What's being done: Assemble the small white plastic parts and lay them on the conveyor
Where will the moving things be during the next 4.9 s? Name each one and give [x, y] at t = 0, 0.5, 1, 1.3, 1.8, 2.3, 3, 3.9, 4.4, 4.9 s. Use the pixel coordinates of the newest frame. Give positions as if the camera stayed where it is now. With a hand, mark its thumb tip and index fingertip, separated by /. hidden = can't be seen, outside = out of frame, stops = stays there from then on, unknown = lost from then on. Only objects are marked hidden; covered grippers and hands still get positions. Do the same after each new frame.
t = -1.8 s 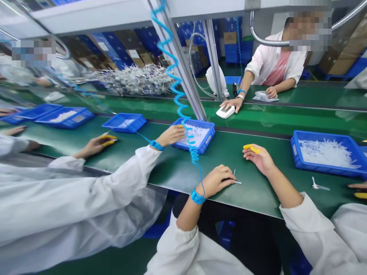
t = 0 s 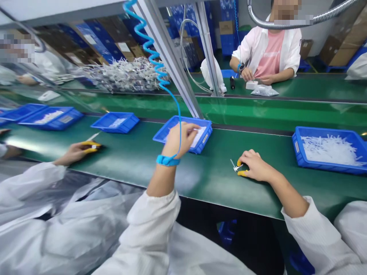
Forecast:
small white plastic tube connector assembly: [236, 167] [247, 153] [252, 150] [252, 148] [254, 145] [253, 146] [252, 144] [252, 143] [281, 165] [317, 190]
thin white plastic tube: [197, 130] [223, 137] [246, 144] [247, 144] [248, 143] [248, 144] hidden hidden hidden hidden
left hand: [199, 132]/[202, 131] [250, 142]/[253, 142] [252, 144]/[253, 145] [251, 144]/[253, 145] [251, 144]/[251, 145] [252, 144]/[252, 146] [253, 144]/[253, 146] [250, 142]/[252, 144] [286, 163]/[289, 164] [273, 143]/[275, 137]
right hand: [239, 173]/[240, 167] [251, 153]/[250, 152] [252, 149]/[254, 147] [252, 146]/[255, 139] [253, 146]/[255, 141] [252, 145]/[254, 142] [253, 145]/[254, 142] [254, 144]/[254, 141] [252, 142]/[252, 140] [262, 135]/[256, 134]

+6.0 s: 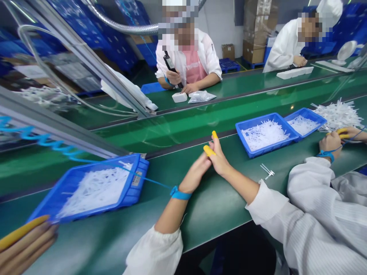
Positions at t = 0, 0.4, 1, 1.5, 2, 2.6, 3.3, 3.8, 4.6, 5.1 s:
small white plastic tube connector assembly: hidden hidden [215, 166] [215, 166] [212, 182] [203, 159] [199, 156] [199, 157] [200, 155] [198, 157]
thin white plastic tube: hidden hidden hidden hidden hidden hidden hidden hidden [117, 164] [191, 160]
left hand: [207, 159]/[206, 141] [199, 155]/[201, 141] [206, 155]/[210, 144] [197, 152]/[203, 152] [213, 182]/[216, 175] [203, 159]/[199, 147] [119, 170]/[127, 172] [128, 169]/[135, 176] [113, 166]/[127, 158] [196, 159]/[197, 157]
right hand: [205, 146]/[215, 131] [204, 147]/[213, 132] [201, 148]/[206, 134] [205, 146]/[207, 137] [209, 144]/[207, 139] [198, 157]/[199, 157] [197, 157]/[202, 155] [197, 158]/[203, 156] [200, 154]/[205, 152] [196, 158]/[199, 154]

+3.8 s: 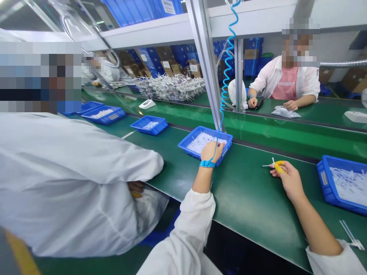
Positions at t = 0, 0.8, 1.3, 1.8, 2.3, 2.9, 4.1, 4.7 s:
thin white plastic tube: hidden [227, 138] [265, 163] [265, 163] [265, 163] [264, 163] hidden [266, 165]
left hand: [223, 144]/[222, 150] [226, 139]/[232, 138] [271, 165]/[270, 164] [271, 165]/[270, 164] [271, 165]/[268, 165] [271, 166]/[269, 165] [271, 166]/[269, 168] [272, 168]/[271, 161]

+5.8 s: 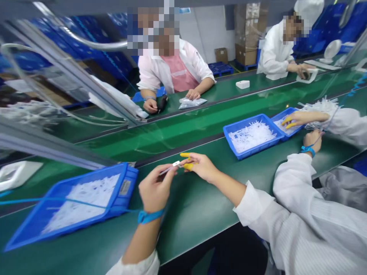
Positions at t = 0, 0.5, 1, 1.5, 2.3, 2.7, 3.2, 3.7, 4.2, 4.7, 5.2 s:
small white plastic tube connector assembly: [174, 165] [273, 170] stops
left hand: [178, 168]/[176, 167] [246, 171]/[250, 157] [181, 162]/[181, 153] [185, 168]/[188, 155] [187, 170]/[190, 157] [191, 175]/[193, 164] [191, 174]/[191, 156] [189, 170]/[190, 156] [192, 170]/[194, 159] [190, 169]/[193, 158] [192, 172]/[194, 161]
right hand: [181, 165]/[180, 158] [314, 121]/[319, 124] [189, 153]/[187, 149] [189, 156]/[184, 162] [187, 159]/[183, 165] [186, 162]/[185, 170] [185, 161]/[185, 166] [186, 160]/[186, 165] [189, 157]/[193, 162] [190, 157]/[189, 161] [188, 158]/[187, 163]

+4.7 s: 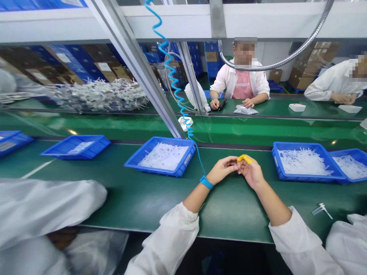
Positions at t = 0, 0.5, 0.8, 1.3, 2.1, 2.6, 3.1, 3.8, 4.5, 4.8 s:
left hand: [239, 167]/[241, 159] [241, 171]/[241, 162] [239, 165]/[242, 165] [237, 163]/[241, 157] [231, 157]/[238, 155] [231, 157]/[239, 155] [236, 161]/[237, 155] stops
right hand: [244, 157]/[240, 160] [242, 157]/[237, 161] [241, 158]/[237, 162] [241, 159]/[235, 160] [243, 157]/[235, 158] [244, 156]/[235, 156] [241, 160]/[234, 159] [243, 154]/[229, 159] [244, 153]/[231, 159] [245, 154]/[232, 158]

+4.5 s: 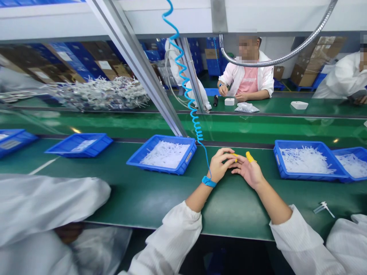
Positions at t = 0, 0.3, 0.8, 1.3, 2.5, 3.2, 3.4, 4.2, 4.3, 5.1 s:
right hand: [246, 152]/[232, 157] [246, 152]/[234, 156] [248, 151]/[233, 154] [248, 151]/[231, 156] [249, 151]/[233, 159] [251, 151]/[233, 156] [251, 151]/[232, 156] [241, 159]/[235, 159] [239, 161]/[235, 159] [238, 162]/[233, 159]

